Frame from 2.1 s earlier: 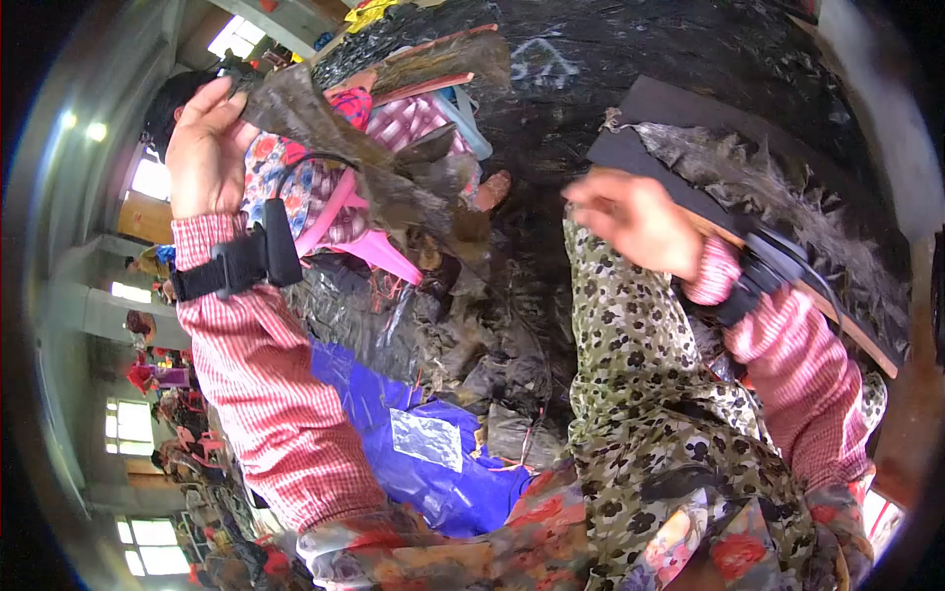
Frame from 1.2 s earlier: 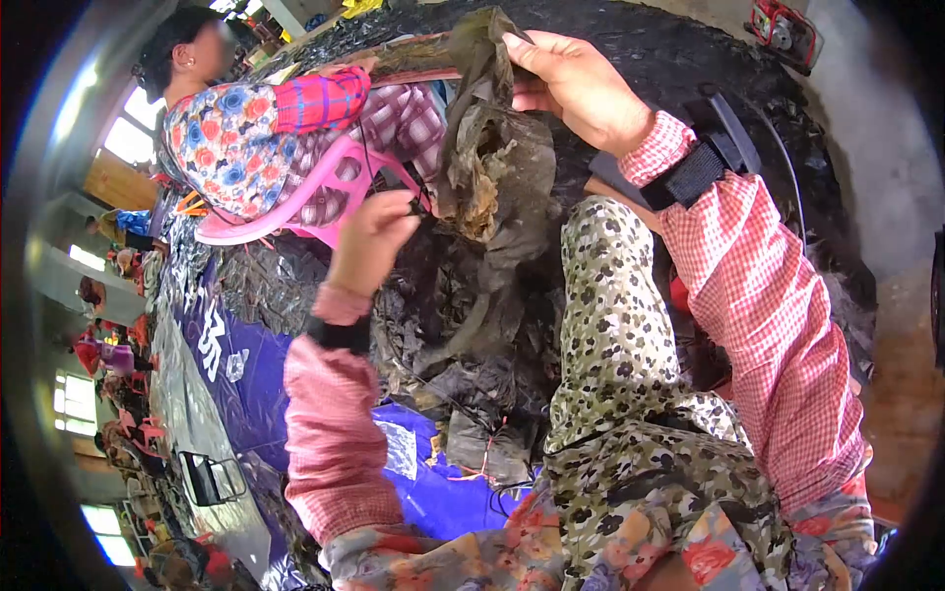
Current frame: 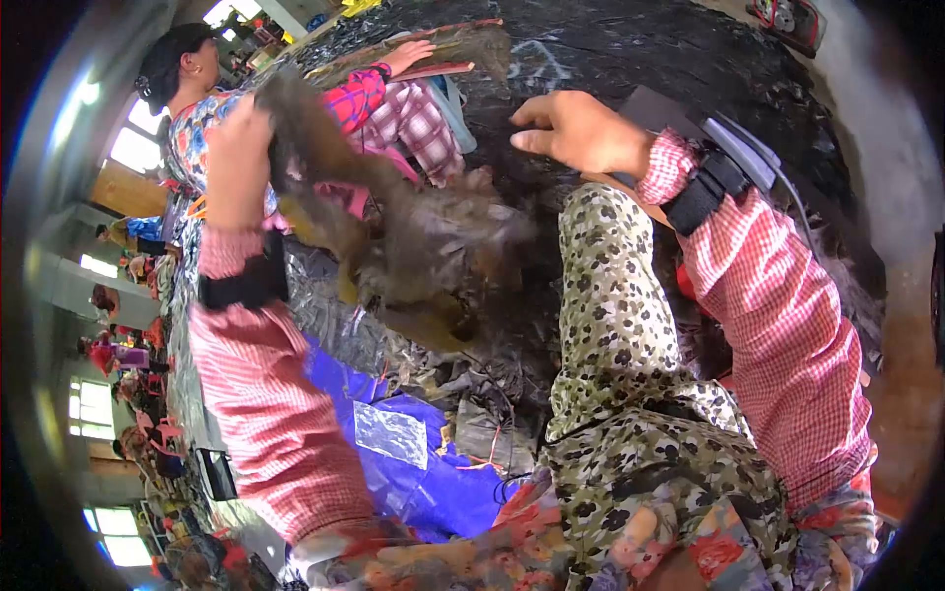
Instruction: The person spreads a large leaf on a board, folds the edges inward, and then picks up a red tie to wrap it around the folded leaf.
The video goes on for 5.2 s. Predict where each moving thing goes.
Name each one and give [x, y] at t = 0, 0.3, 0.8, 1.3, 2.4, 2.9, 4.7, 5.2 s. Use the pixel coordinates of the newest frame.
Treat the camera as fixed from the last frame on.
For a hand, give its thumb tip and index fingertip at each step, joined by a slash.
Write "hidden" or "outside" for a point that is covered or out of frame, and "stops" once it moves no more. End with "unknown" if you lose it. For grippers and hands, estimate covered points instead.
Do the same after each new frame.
large brown-green kelp leaf: [406, 229] [435, 180] [515, 188] [507, 165] [402, 262] [499, 276] [474, 60] [759, 164]
left hand: [275, 118]/[283, 99] outside [413, 147]/[393, 161] [516, 245]/[503, 232] [155, 214]/[137, 181] [270, 285]/[264, 260] unknown
right hand: [513, 143]/[519, 119] [443, 218]/[466, 154] [521, 112]/[500, 130] [531, 66]/[505, 76] [481, 209]/[502, 221] [535, 75]/[517, 89] [541, 233]/[566, 177] unknown

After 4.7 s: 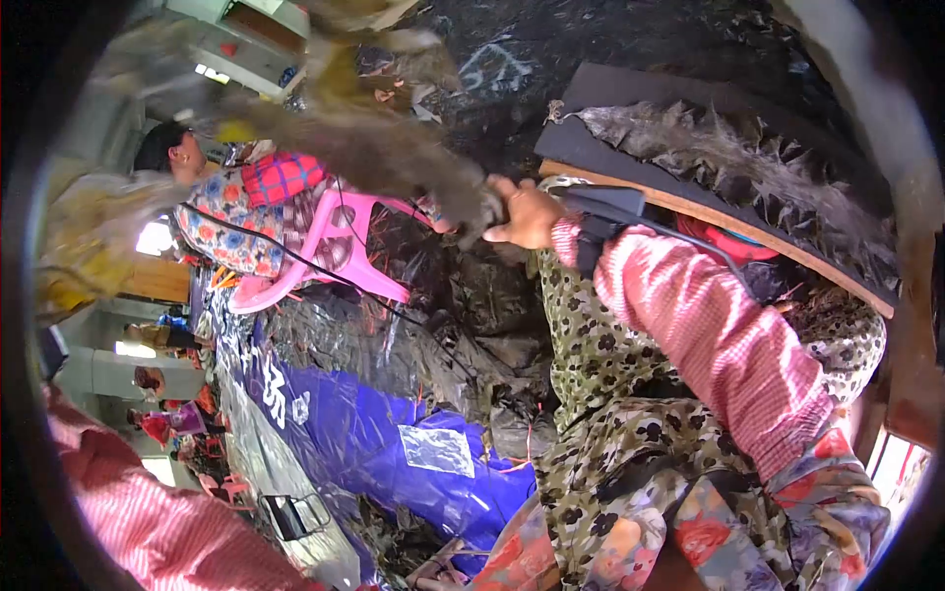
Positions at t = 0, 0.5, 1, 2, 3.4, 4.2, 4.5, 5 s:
large brown-green kelp leaf: [332, 140] [665, 111] [813, 155] [752, 177] [823, 169] [751, 164] [753, 163] [740, 164]

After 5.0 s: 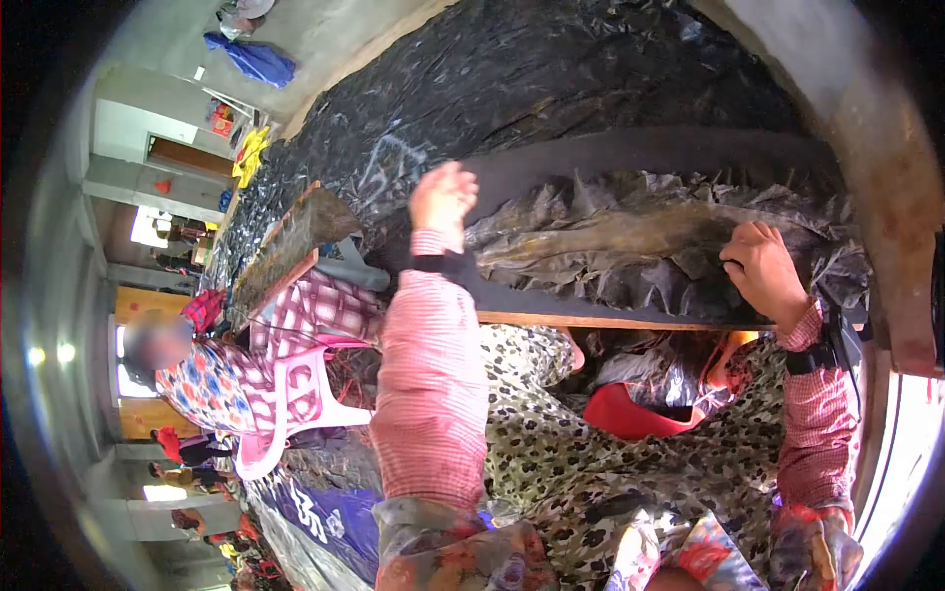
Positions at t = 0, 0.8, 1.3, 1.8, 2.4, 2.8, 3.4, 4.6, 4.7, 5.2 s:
large brown-green kelp leaf: [628, 239] [615, 249] [621, 249] [625, 251] [635, 248] [668, 238] [682, 233] [660, 229] [674, 234] [686, 232]
left hand: [439, 169]/[446, 166] [441, 305]/[443, 297] [425, 306]/[430, 302] [410, 318]/[401, 309] [442, 236]/[447, 227] [533, 252]/[540, 229] [588, 287]/[596, 252] [490, 272]/[496, 238] [493, 259]/[506, 232] [413, 281]/[425, 255]
right hand: [733, 268]/[731, 260] [734, 268]/[731, 261] [735, 267]/[732, 261] [735, 268]/[733, 259] [736, 268]/[734, 257] [731, 261]/[735, 256] [746, 197]/[750, 186] [701, 307]/[693, 292] [694, 309]/[692, 297] [797, 271]/[799, 261]

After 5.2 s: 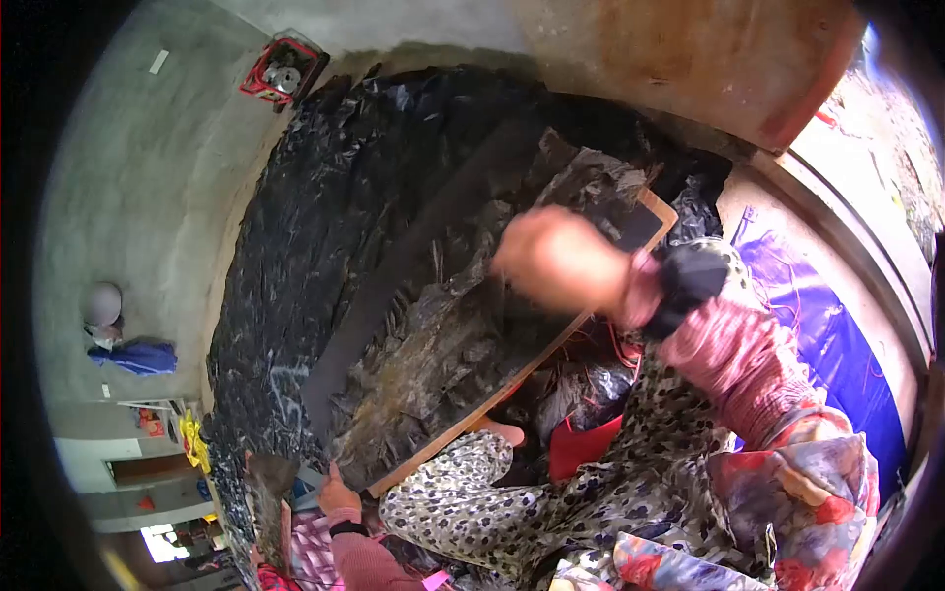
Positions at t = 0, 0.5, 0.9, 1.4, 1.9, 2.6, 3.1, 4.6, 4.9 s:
large brown-green kelp leaf: [450, 318] [448, 299] [458, 298] [474, 287] [484, 261] [491, 264] [492, 270] [472, 283] [448, 306]
left hand: [340, 487]/[333, 464] [488, 331]/[469, 317] [460, 340]/[458, 334] [373, 344]/[371, 339] [381, 351]/[378, 343] [476, 353]/[478, 347] [499, 376]/[506, 360] [354, 338]/[340, 328] [354, 398]/[339, 383]
right hand: [519, 284]/[512, 275] [557, 160]/[551, 152] [572, 158]/[557, 145] [581, 171]/[561, 166] [574, 107]/[568, 99] [594, 132]/[582, 125] [592, 105]/[592, 96] [567, 69]/[573, 57] [579, 70]/[582, 62]

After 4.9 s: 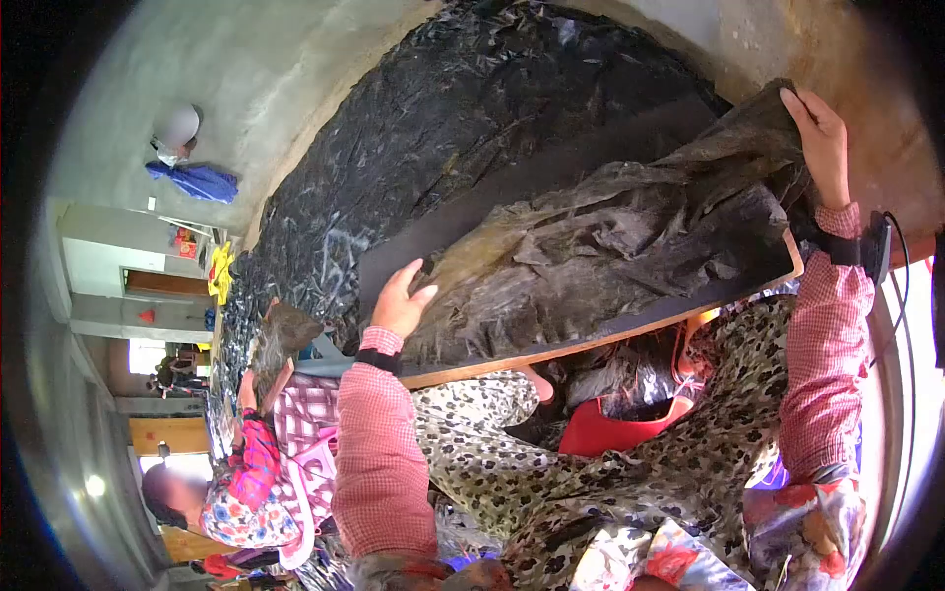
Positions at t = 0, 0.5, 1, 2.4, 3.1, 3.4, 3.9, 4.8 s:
large brown-green kelp leaf: [583, 236] [594, 236] [584, 174] [618, 244] [636, 239] [649, 211] [644, 212] [601, 215]
left hand: [428, 286]/[418, 264] [366, 322]/[352, 310] [327, 327]/[323, 323] [391, 310]/[385, 301] [590, 242]/[592, 219] [581, 218]/[577, 222] [557, 218]/[569, 206] [491, 250]/[489, 232]
right hand: [785, 97]/[786, 91] [800, 94]/[794, 93] [803, 88]/[794, 85] [758, 142]/[764, 140] [776, 156]/[777, 156] [780, 118]/[780, 117] [751, 123]/[749, 120] [810, 90]/[803, 78]

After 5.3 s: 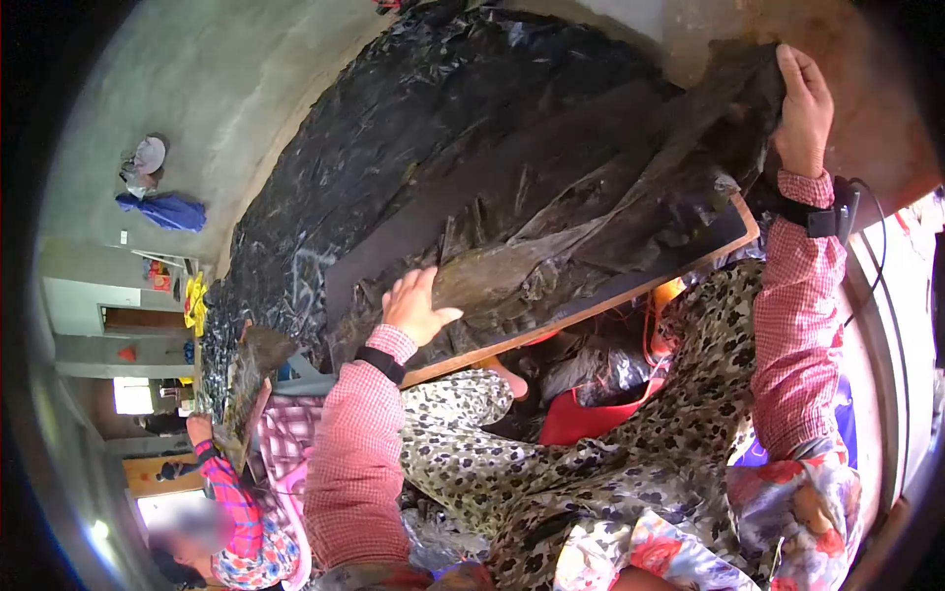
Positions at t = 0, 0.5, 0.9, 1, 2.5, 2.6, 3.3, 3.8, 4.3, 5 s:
large brown-green kelp leaf: [576, 236] [535, 204] [561, 250] [556, 252] [488, 271] [490, 265] [536, 243] [526, 252] [502, 271] [473, 283]
left hand: [449, 310]/[430, 270] [307, 292]/[306, 278] [382, 350]/[383, 340] [370, 349]/[366, 341] [339, 351]/[335, 331] [343, 340]/[334, 318] [402, 325]/[388, 306] [398, 331]/[387, 313] [373, 340]/[371, 322] [347, 336]/[330, 333]
right hand: [783, 55]/[774, 46] [763, 63]/[751, 57] [719, 159]/[721, 152] [716, 162]/[722, 151] [726, 115]/[729, 114] [716, 119]/[721, 119] [718, 74]/[714, 77] [548, 261]/[540, 244] [534, 286]/[538, 275] [530, 299]/[531, 283]

